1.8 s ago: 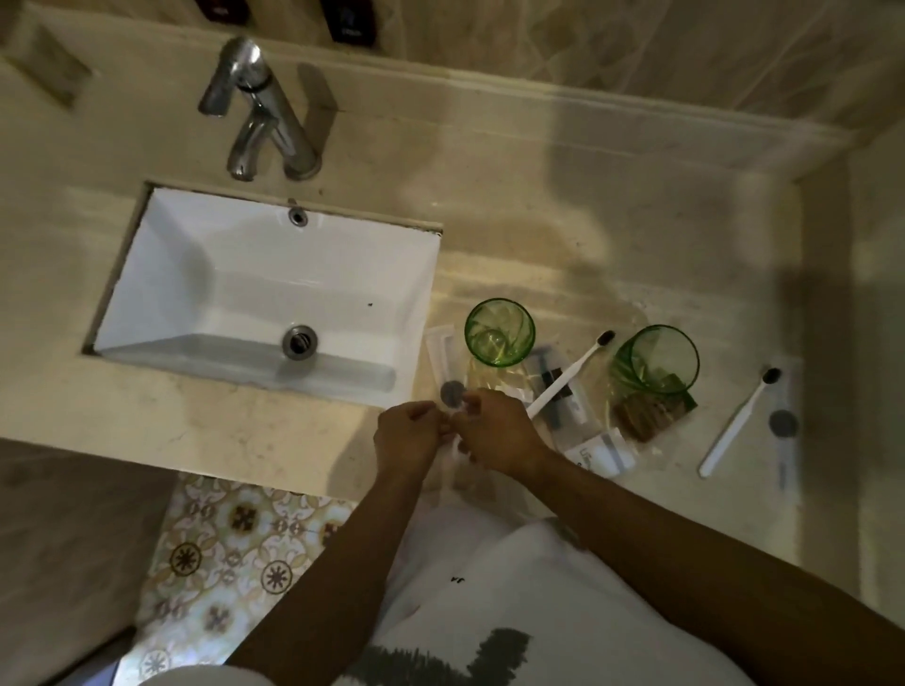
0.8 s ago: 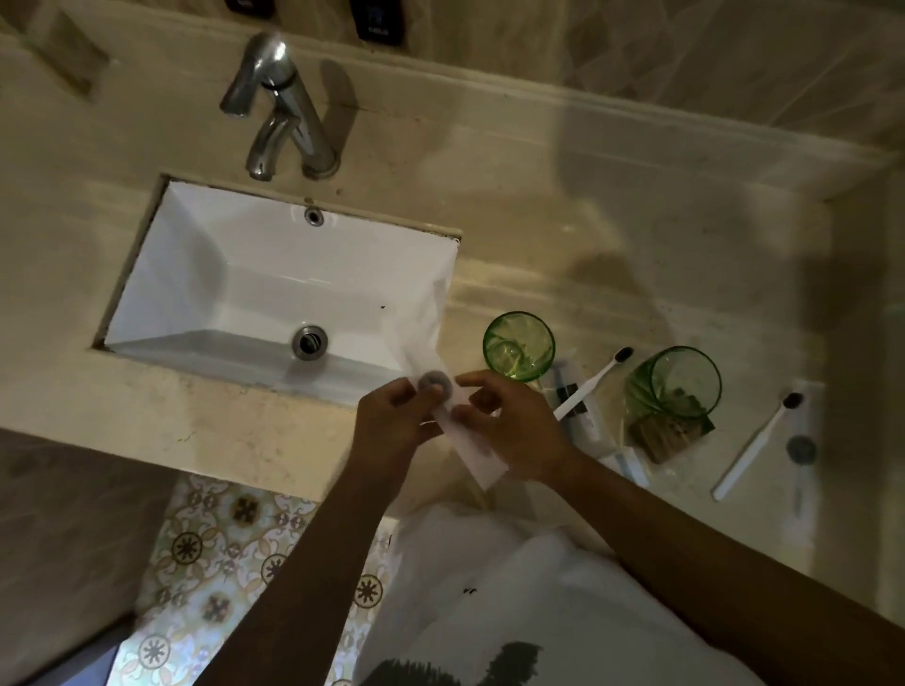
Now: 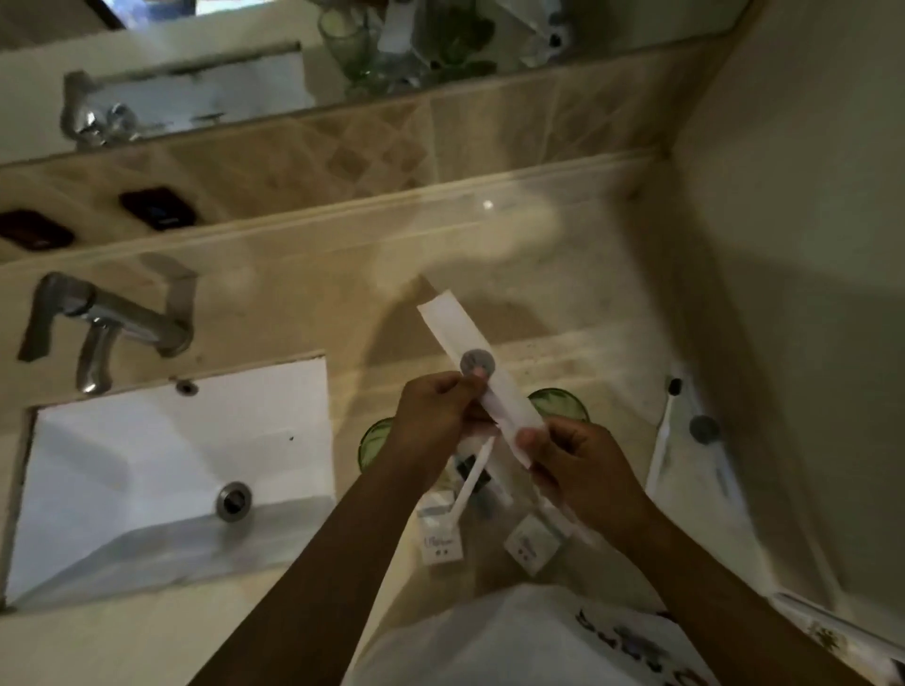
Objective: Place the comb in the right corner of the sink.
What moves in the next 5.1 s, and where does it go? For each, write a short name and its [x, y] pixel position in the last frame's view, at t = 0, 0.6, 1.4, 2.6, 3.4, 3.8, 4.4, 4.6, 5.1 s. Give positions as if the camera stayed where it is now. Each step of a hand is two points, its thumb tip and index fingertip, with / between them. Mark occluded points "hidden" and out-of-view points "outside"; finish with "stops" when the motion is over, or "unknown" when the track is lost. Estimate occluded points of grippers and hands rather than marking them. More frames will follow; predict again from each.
comb in white sleeve with round sticker: [484, 375] [620, 287] [631, 261] [643, 253] stops
comb in white sleeve with round sticker: [707, 437] [707, 437] [707, 437] [707, 437] [688, 447] [688, 468] [675, 401] [655, 367] [618, 293]
left hand: [488, 370]/[497, 391] [619, 276]/[615, 298] [611, 267]/[616, 252] [653, 312]/[637, 328] [683, 472]/[692, 476] [692, 486]/[700, 496] [673, 393]/[680, 404] [655, 358]/[651, 368] [617, 277]/[623, 283]
right hand: [521, 430]/[527, 460] [646, 326]/[636, 354] [610, 328]/[619, 303] [685, 419]/[686, 402] [702, 491]/[719, 479] [678, 501]/[690, 519] [711, 461]/[695, 479] [695, 425]/[678, 450] [641, 347]/[629, 370]

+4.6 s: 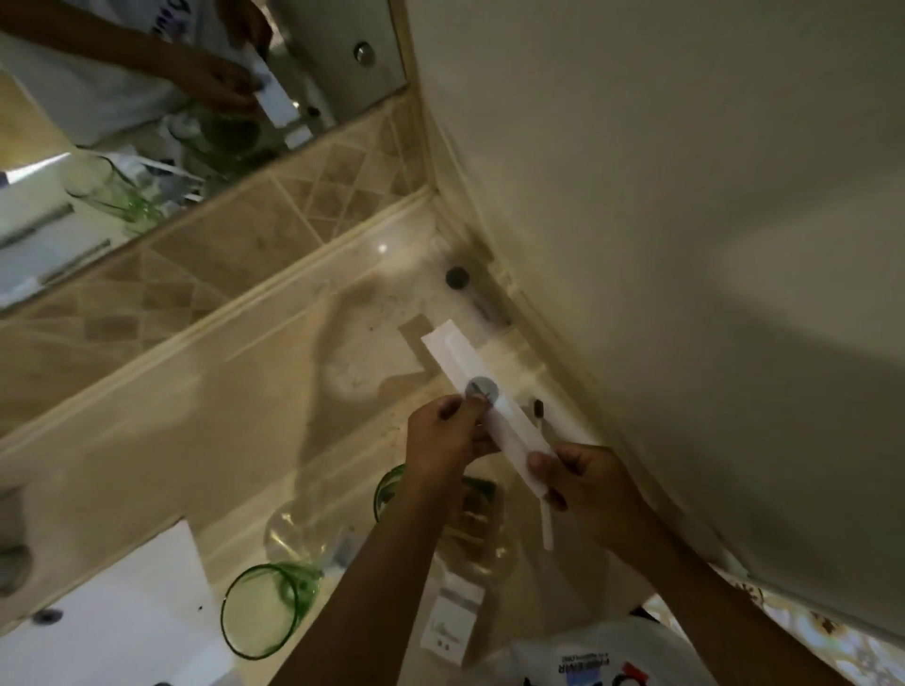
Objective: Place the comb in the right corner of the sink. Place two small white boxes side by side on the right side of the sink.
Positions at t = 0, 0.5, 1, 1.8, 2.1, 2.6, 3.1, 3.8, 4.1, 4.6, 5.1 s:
comb in white sleeve with round sticker: [488, 402] [443, 334] [432, 320] [430, 306] stops
small white box: [452, 618] [452, 618] [452, 618] [452, 618] [452, 618] [452, 618] [452, 618] [442, 624] [402, 575] [372, 406] [361, 309]
left hand: [481, 396]/[484, 404] [434, 322]/[437, 328] [422, 305]/[408, 311] [425, 325]/[415, 290] [424, 324]/[411, 284] [365, 393]/[375, 398] [379, 631]/[389, 631] [399, 659]/[402, 641] [382, 608]/[373, 596] [357, 421]/[350, 413] [348, 326]/[353, 317]
right hand: [526, 455]/[527, 482] [476, 382]/[474, 410] [475, 366]/[481, 378] [446, 368]/[452, 331] [448, 371]/[450, 338] [495, 440]/[484, 426] [480, 560]/[472, 553] [446, 604]/[440, 583] [403, 549]/[404, 532] [386, 405]/[382, 386] [375, 319]/[374, 301]

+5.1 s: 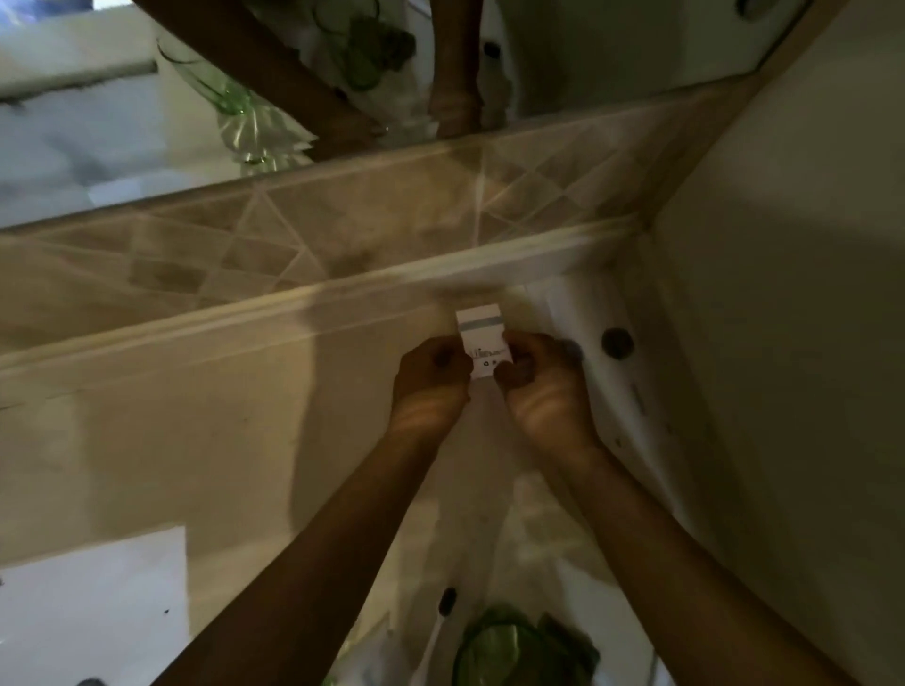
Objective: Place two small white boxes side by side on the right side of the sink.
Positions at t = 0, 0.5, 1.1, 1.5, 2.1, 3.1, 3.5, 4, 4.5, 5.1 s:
small white box: [484, 339] [487, 321] stops
small white box: outside outside outside outside outside [400, 546] [447, 418] [461, 390] [446, 333] [448, 331]
left hand: [462, 358]/[470, 346] [457, 342]/[458, 322] outside outside outside [406, 587]/[371, 513] [432, 462]/[424, 405] [447, 437]/[454, 400] [440, 374]/[440, 342] [444, 373]/[429, 317]
right hand: [503, 364]/[506, 338] [502, 350]/[508, 320] [412, 685]/outside outside outside [435, 553]/[427, 523] [473, 428]/[470, 407] [495, 361]/[489, 331] [491, 361]/[483, 328] [481, 367]/[495, 306]

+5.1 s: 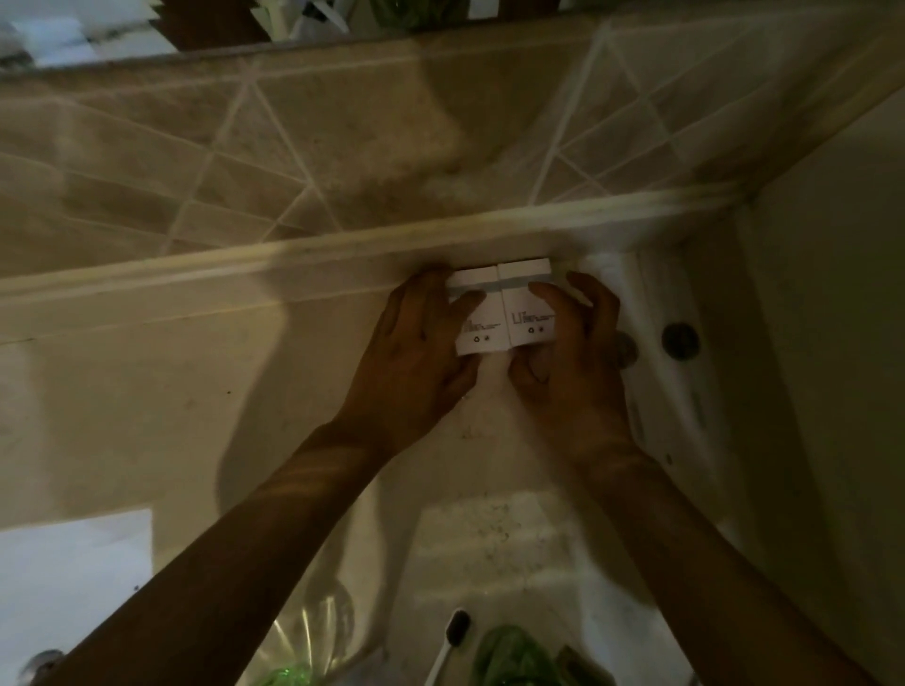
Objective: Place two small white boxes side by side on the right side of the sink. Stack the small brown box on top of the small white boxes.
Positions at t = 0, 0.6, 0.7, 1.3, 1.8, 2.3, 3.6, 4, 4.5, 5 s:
small white box: [529, 301] [532, 324] stops
small brown box: [583, 669] [583, 669] [583, 669] [583, 669] [569, 679] outside [517, 342] [504, 292] stops
left hand: [471, 360]/[459, 290] [475, 522]/[462, 457] [465, 635]/[457, 572] outside outside outside [485, 382]/[472, 340] [476, 331]/[459, 291] [446, 315]/[417, 286] [390, 649]/[421, 654]
right hand: [515, 357]/[542, 285] [574, 507]/[583, 465] [596, 590]/[597, 561] outside outside outside [566, 373]/[578, 327] [549, 320]/[548, 285] [546, 335]/[577, 273] [603, 636]/[581, 612]

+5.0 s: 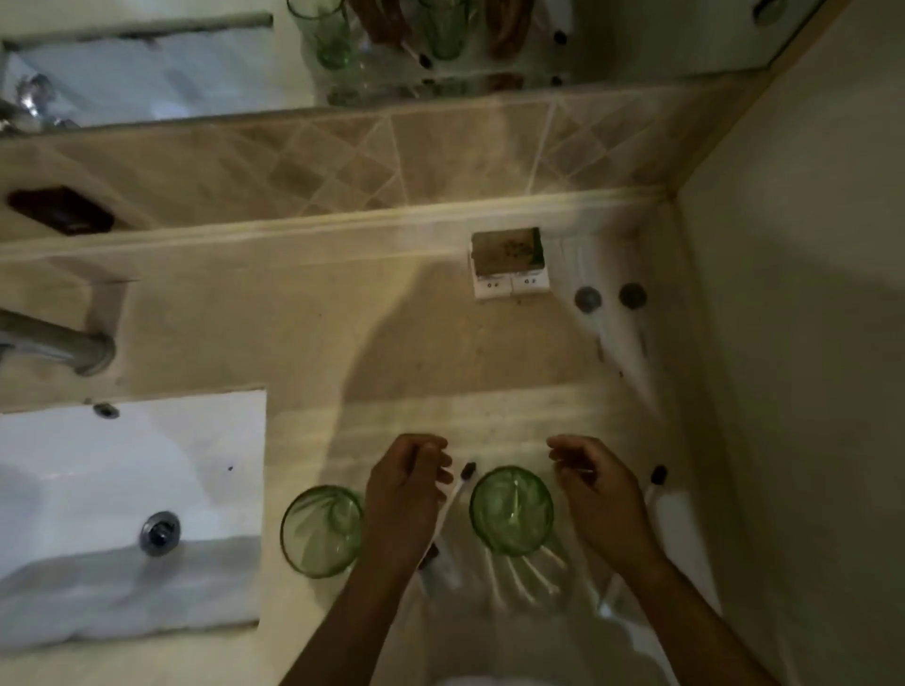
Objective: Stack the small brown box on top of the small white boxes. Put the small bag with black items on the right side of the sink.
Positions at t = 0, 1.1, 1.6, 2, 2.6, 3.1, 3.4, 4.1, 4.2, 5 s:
small razor bag with black label: [430, 557] [430, 557] [404, 586] [392, 608] [382, 611] [366, 488] [400, 377] [422, 315] [424, 316] [424, 297]
white toothbrush with black bristles: [448, 506] [448, 506] [459, 530] stops
left hand: [425, 457]/[446, 456] [362, 626]/[367, 601] [405, 654]/[422, 641] [369, 607]/[365, 612] [361, 629]/[366, 652] [352, 494]/[357, 500] [385, 380]/[384, 371] [404, 350]/[402, 321] [404, 356]/[405, 324] [403, 332]/[408, 306]
right hand: [566, 477]/[549, 449] [447, 594]/[476, 555] [415, 627]/[420, 629] [395, 662]/[392, 658] [379, 642]/[362, 644] [364, 516]/[371, 505] [404, 391]/[412, 382] [438, 349]/[441, 318] [438, 356]/[436, 323] [439, 329]/[436, 296]

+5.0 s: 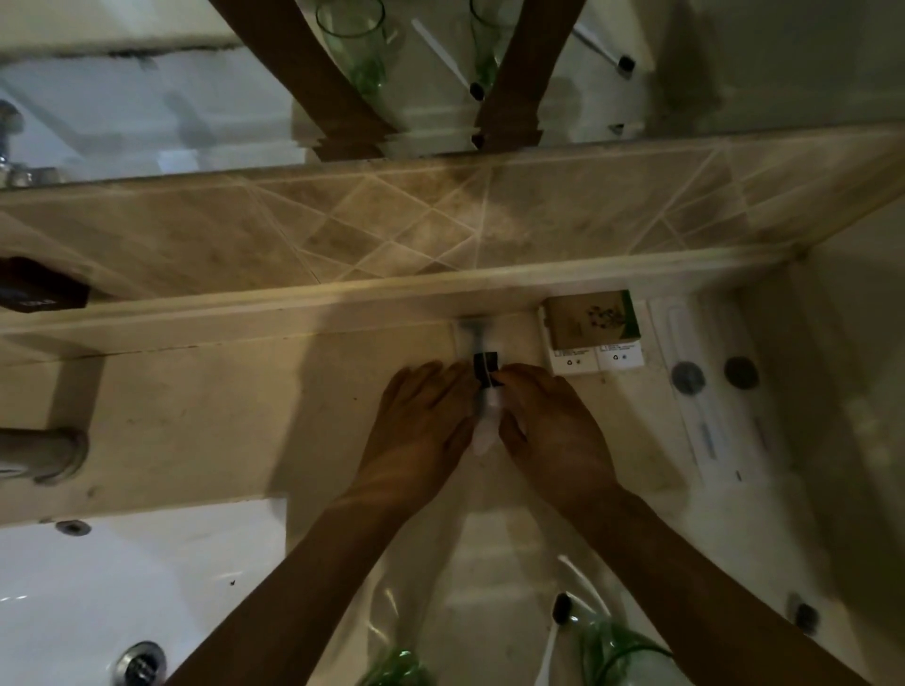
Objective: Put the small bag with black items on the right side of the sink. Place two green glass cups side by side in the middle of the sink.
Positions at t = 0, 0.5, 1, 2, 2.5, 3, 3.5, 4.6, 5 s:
green glass cup: [396, 670] [396, 670] outside [388, 405] [388, 336] stops
green glass cup: [622, 659] [622, 659] [622, 659] [622, 659] [622, 659] [622, 659] [622, 659] outside [468, 630]
left hand: [463, 421]/[465, 384] [394, 449]/[397, 431] outside [348, 457]/[343, 422] [360, 400]/[348, 360] [376, 504]/[384, 481] outside outside/[606, 675] outside/[406, 652]
right hand: [509, 416]/[502, 373] [501, 478]/[490, 445] outside/[438, 684] [409, 460]/[421, 406] [406, 396]/[424, 343] [429, 495]/[439, 440] outside outside/[661, 667] outside/[499, 605]

